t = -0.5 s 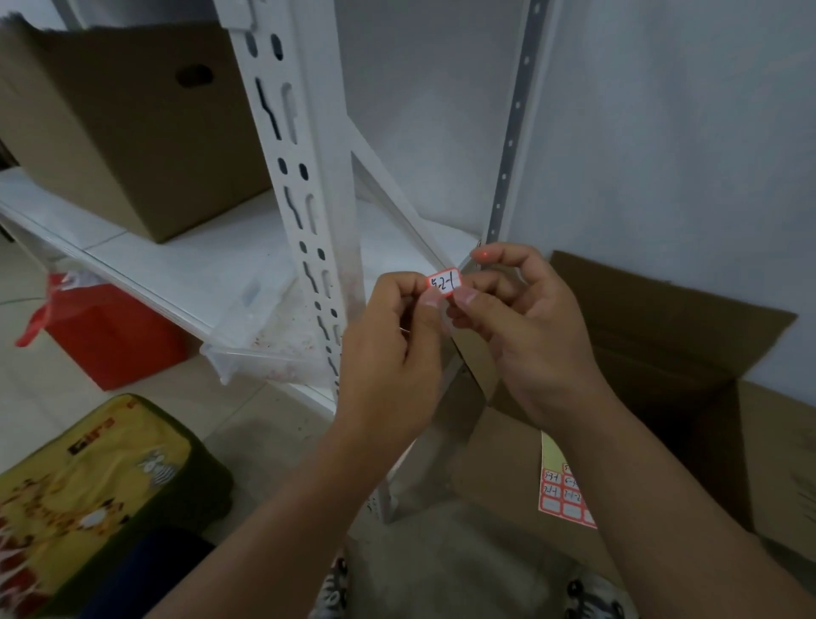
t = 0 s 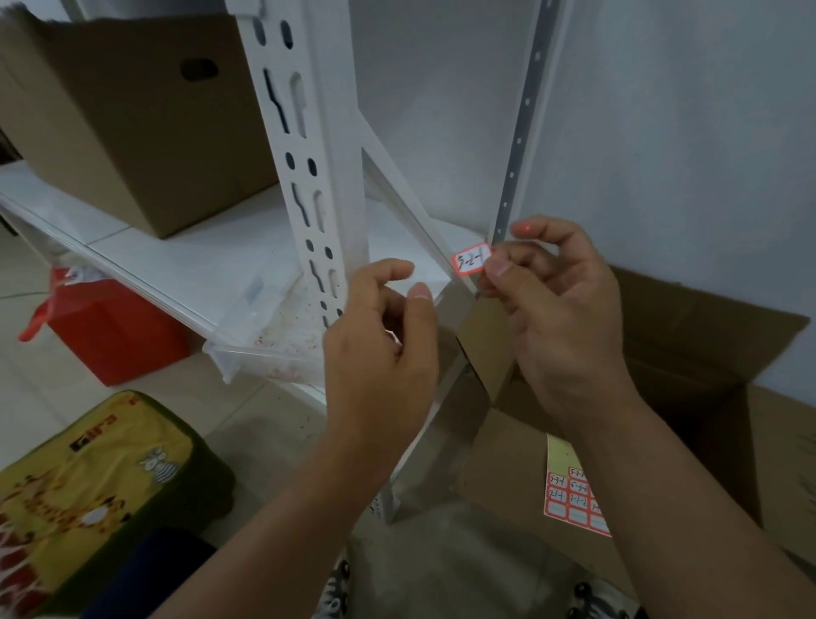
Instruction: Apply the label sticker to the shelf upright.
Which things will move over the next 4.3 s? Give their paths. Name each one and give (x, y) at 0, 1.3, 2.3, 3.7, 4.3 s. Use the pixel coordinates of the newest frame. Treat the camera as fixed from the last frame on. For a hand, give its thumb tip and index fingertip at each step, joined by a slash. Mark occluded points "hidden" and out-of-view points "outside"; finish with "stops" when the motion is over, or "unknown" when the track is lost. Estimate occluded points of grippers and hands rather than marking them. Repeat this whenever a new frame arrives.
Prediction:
small red-bordered white label sticker: (472, 260) (384, 274) (365, 266) (355, 268) (359, 268)
left hand: (423, 283)/(424, 271) (361, 295)/(277, 204) (358, 267)/(285, 208) (369, 253)/(281, 198) (385, 252)/(246, 174)
right hand: (490, 260)/(509, 226) (394, 277)/(401, 241) (378, 270)/(384, 236) (422, 274)/(428, 255) (435, 283)/(438, 264)

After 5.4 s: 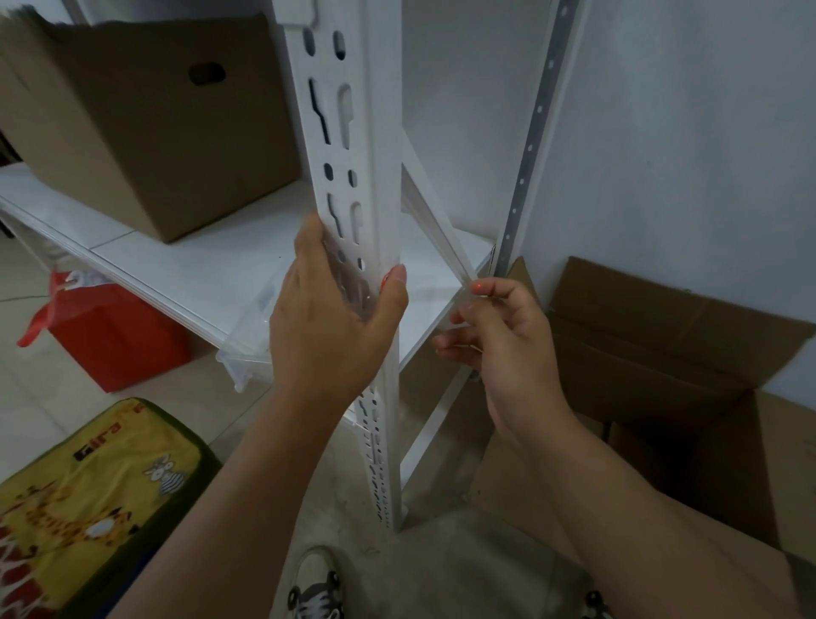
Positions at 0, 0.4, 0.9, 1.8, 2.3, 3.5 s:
left hand: (415, 261)/(337, 213) (415, 270)/(349, 203) (416, 275)/(354, 214) (411, 253)/(348, 238) (412, 265)/(354, 238) (414, 280)/(360, 230)
right hand: (464, 300)/(462, 284) (455, 303)/(455, 287) (449, 307)/(445, 292) (460, 311)/(456, 294) (468, 310)/(464, 292) (467, 305)/(451, 306)

